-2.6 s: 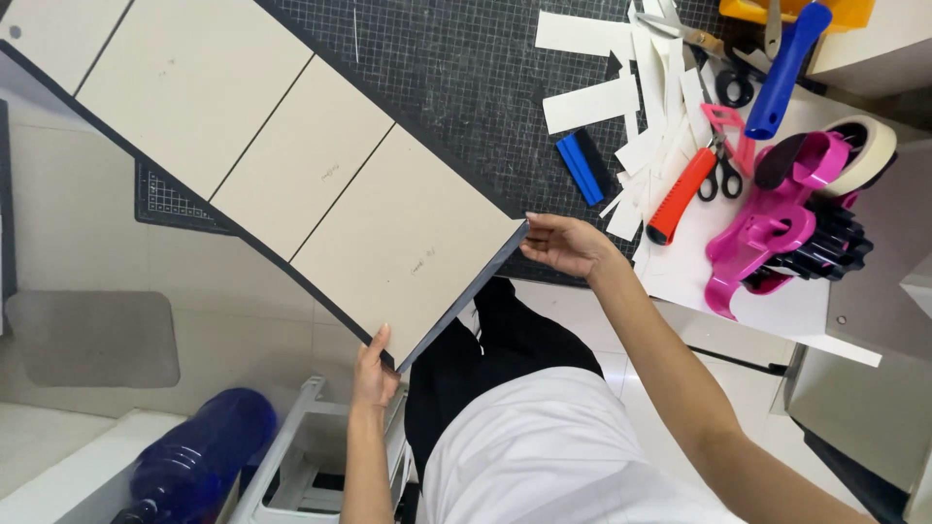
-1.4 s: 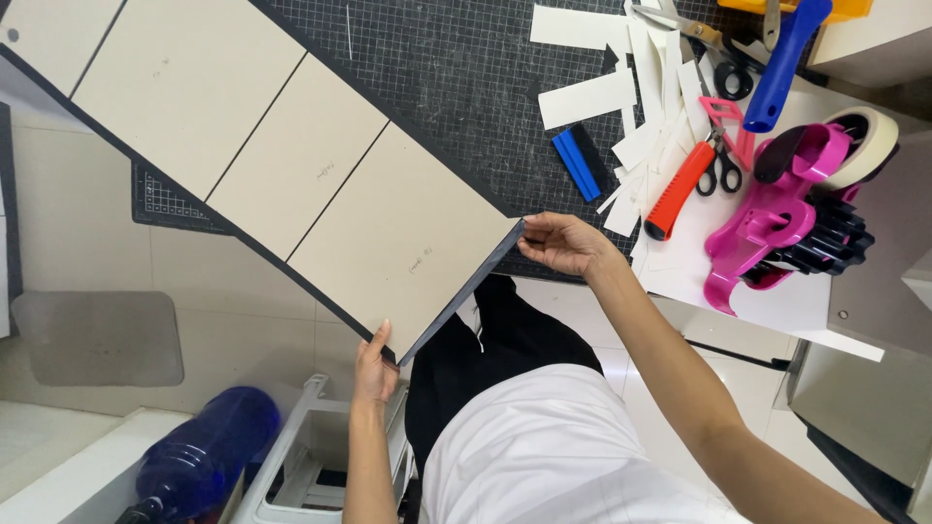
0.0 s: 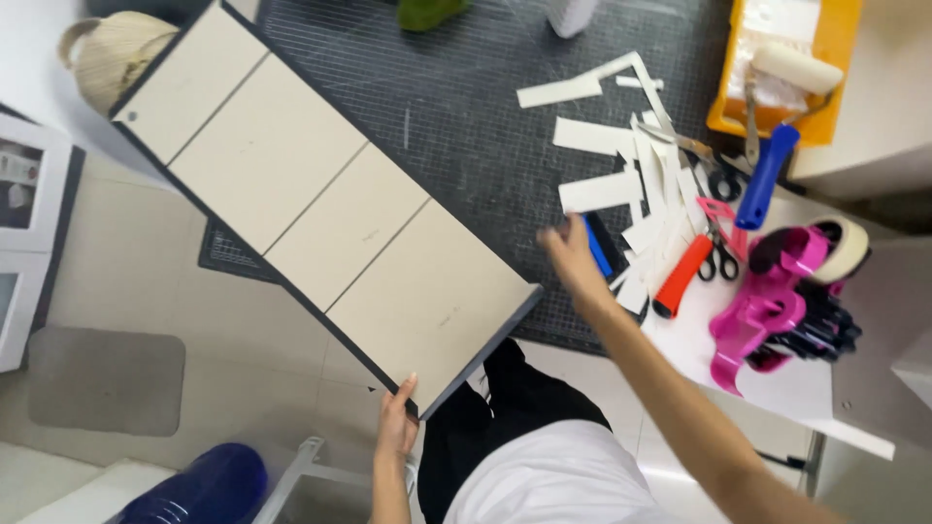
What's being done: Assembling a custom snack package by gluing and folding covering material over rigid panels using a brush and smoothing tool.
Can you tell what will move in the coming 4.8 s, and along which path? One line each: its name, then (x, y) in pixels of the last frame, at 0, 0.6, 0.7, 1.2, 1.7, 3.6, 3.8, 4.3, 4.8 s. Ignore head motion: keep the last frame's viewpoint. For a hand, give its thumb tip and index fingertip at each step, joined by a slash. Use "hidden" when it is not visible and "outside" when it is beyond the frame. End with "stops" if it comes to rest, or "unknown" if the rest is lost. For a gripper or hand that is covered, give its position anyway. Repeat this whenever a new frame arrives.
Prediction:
beige panel board with black covering: (320, 211) (363, 221) (368, 226) (378, 246) (390, 261) (417, 264) (419, 268) (422, 280) (419, 278)
wooden-handled glue brush: (751, 122) hidden hidden hidden hidden hidden (536, 402) (439, 521) outside
left hand: (414, 377)/(418, 365) (419, 406)/(425, 394) (414, 411)/(427, 399) (433, 417)/(435, 414) (436, 412)/(435, 408) (464, 374)/(461, 386) stops
right hand: (544, 233)/(562, 213) (460, 7)/outside (463, 41)/(456, 30) (413, 381)/(369, 340) (413, 402)/(365, 346) (673, 203)/(680, 200) (579, 335)/(585, 323) (495, 449)/(492, 452) (489, 455)/(489, 460)

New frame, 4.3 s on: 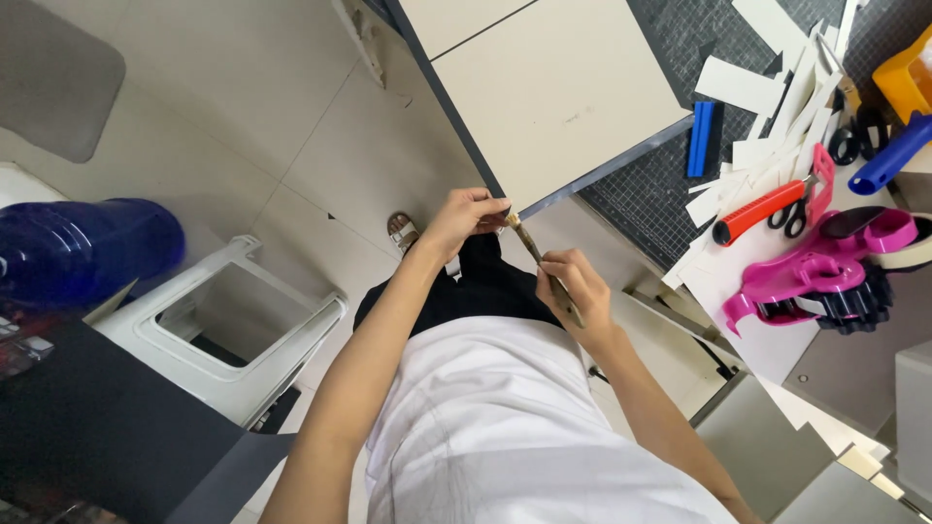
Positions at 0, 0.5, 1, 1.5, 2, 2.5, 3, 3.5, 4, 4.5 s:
beige panel board with black covering: (532, 61) (527, 59) (531, 57) (486, 39) (504, 68) stops
wooden-handled glue brush: (545, 266) (542, 265) (554, 262) outside hidden hidden hidden hidden hidden hidden
left hand: (512, 202)/(504, 211) (509, 201)/(501, 211) (510, 200)/(503, 210) (460, 213)/(448, 227) (447, 228)/(450, 226) (455, 231)/(456, 231) (453, 231)/(455, 232) (452, 231)/(455, 230) (458, 229)/(460, 230) (463, 215)/(468, 220)
right hand: (539, 267)/(538, 267) (541, 265)/(539, 270) (561, 257)/(566, 263) (919, 90)/outside (463, 197)/(474, 150) (457, 212)/(465, 150) (454, 213)/(464, 149) (452, 210)/(463, 149) (455, 209)/(463, 148) (454, 186)/(462, 143)

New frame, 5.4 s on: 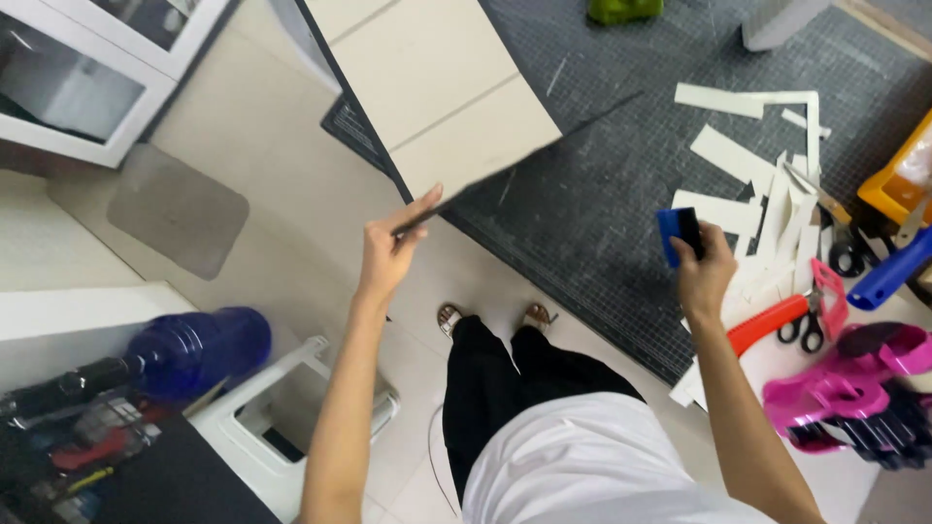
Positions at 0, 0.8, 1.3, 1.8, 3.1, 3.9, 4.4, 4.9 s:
beige panel board with black covering: (437, 95) (404, 80) (399, 76) (442, 87) (448, 51) (434, 48) (419, 47) (414, 56)
blue and black squeegee: (679, 236) (413, 145) (557, 80) (674, 188) stops
left hand: (435, 236)/(446, 197) (426, 199)/(415, 216) (430, 211)/(435, 212) (393, 217)/(388, 230) (563, 22)/outside (544, 85)/(551, 82) (548, 103)/(554, 101) (453, 148)/(459, 148)
right hand: (670, 238)/(690, 218) (441, 172)/(428, 134) (561, 108)/(550, 61) (608, 143)/(657, 80) (553, 135)/(568, 107) (565, 94)/(586, 52) (587, 73)/(562, 91) (577, 98)/(557, 117)

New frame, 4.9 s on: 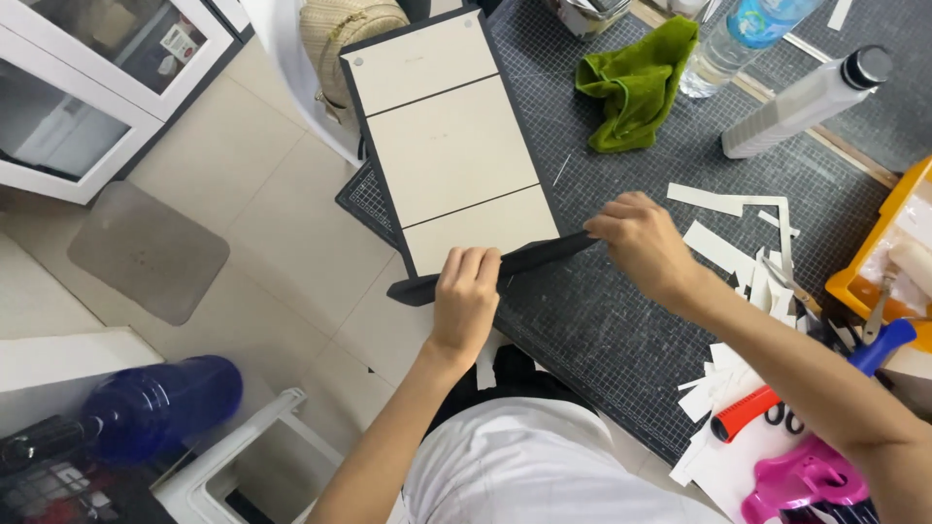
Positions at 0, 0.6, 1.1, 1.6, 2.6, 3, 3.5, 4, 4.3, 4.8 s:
beige panel board with black covering: (459, 175) (455, 179) (460, 180) (459, 177) (454, 180) (437, 191) (440, 194) (459, 180) (465, 180) (446, 190)
blue and black squeegee: (677, 284) (677, 284) (677, 284) (677, 284) (681, 273) (589, 221) (466, 260) (661, 212) (639, 240) (563, 234)
left hand: (491, 257)/(497, 258) (455, 270)/(458, 273) (430, 281)/(431, 283) (424, 281)/(421, 282) (423, 286)/(421, 283) (420, 295)/(420, 291) (426, 296)/(425, 293) (419, 293)/(417, 290) (415, 293)/(414, 290) (426, 296)/(425, 293)
right hand: (608, 222)/(588, 236) (534, 247)/(516, 258) (610, 225)/(590, 228) (613, 222)/(611, 214) (670, 258)/(700, 250) (599, 204)/(610, 213) (472, 276)/(466, 244) (667, 202)/(666, 177) (647, 213)/(635, 205) (567, 239)/(568, 208)

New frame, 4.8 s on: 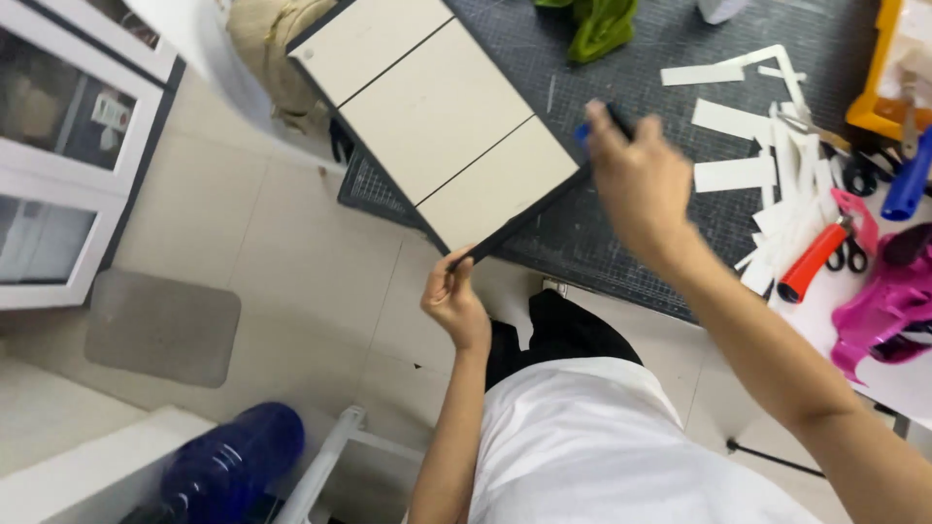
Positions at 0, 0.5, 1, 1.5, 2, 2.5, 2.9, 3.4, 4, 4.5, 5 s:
beige panel board with black covering: (454, 138) (449, 142) (474, 137) (437, 170) (460, 168) (454, 162) (453, 169) (458, 155) (458, 164) (458, 157) (450, 158)
blue and black squeegee: (600, 128) (421, 256) (697, 197) (681, 109) (628, 54) (570, 78) (575, 102) (627, 132) (609, 201) (635, 210) (637, 228)
left hand: (470, 253)/(469, 250) (468, 262)/(469, 264) (547, 300)/(542, 287) (620, 239)/(622, 223) (576, 178)/(567, 94) (553, 178)/(548, 96) (553, 180)/(547, 102) (572, 172)/(555, 87) (579, 171)/(555, 87) stops
right hand: (595, 142)/(588, 109) (436, 276)/(416, 258) (691, 160)/(687, 182) (659, 103)/(661, 114) (626, 77)/(623, 61) (585, 96)/(580, 81) (586, 118)/(579, 100) (626, 152)/(620, 135) (608, 208)/(606, 189) (648, 212)/(643, 195) (638, 226)/(630, 211)

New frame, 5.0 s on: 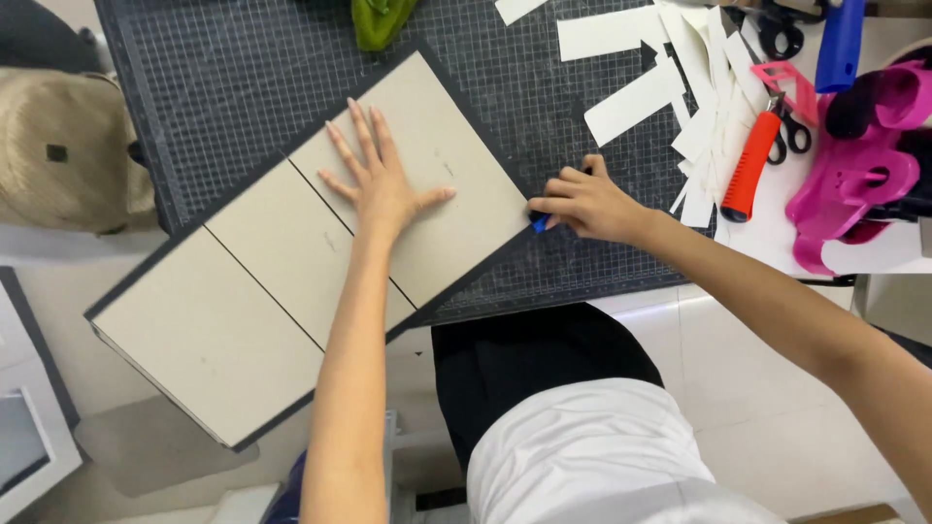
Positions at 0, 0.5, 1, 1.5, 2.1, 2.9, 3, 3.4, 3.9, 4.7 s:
blue and black squeegee: (545, 218) (527, 185) (509, 161) (401, 5) (391, 18) (489, 165) (522, 219) (461, 127) (438, 95) (626, 208)
left hand: (454, 193)/(368, 105) (458, 188)/(367, 102) (455, 189)/(363, 101) (452, 186)/(363, 100) (454, 186)/(363, 100) (455, 185)/(364, 99) (456, 186)/(365, 99) (452, 191)/(368, 102) (454, 186)/(364, 101) (561, 173)/(527, 133)
right hand: (545, 217)/(529, 204) (530, 194)/(517, 182) (506, 161)/(496, 150) (403, 14)/outside (390, 26)/outside (507, 154)/(472, 150) (536, 209)/(504, 206) (474, 122)/(446, 114) (458, 91)/(421, 75) (574, 216)/(559, 199)

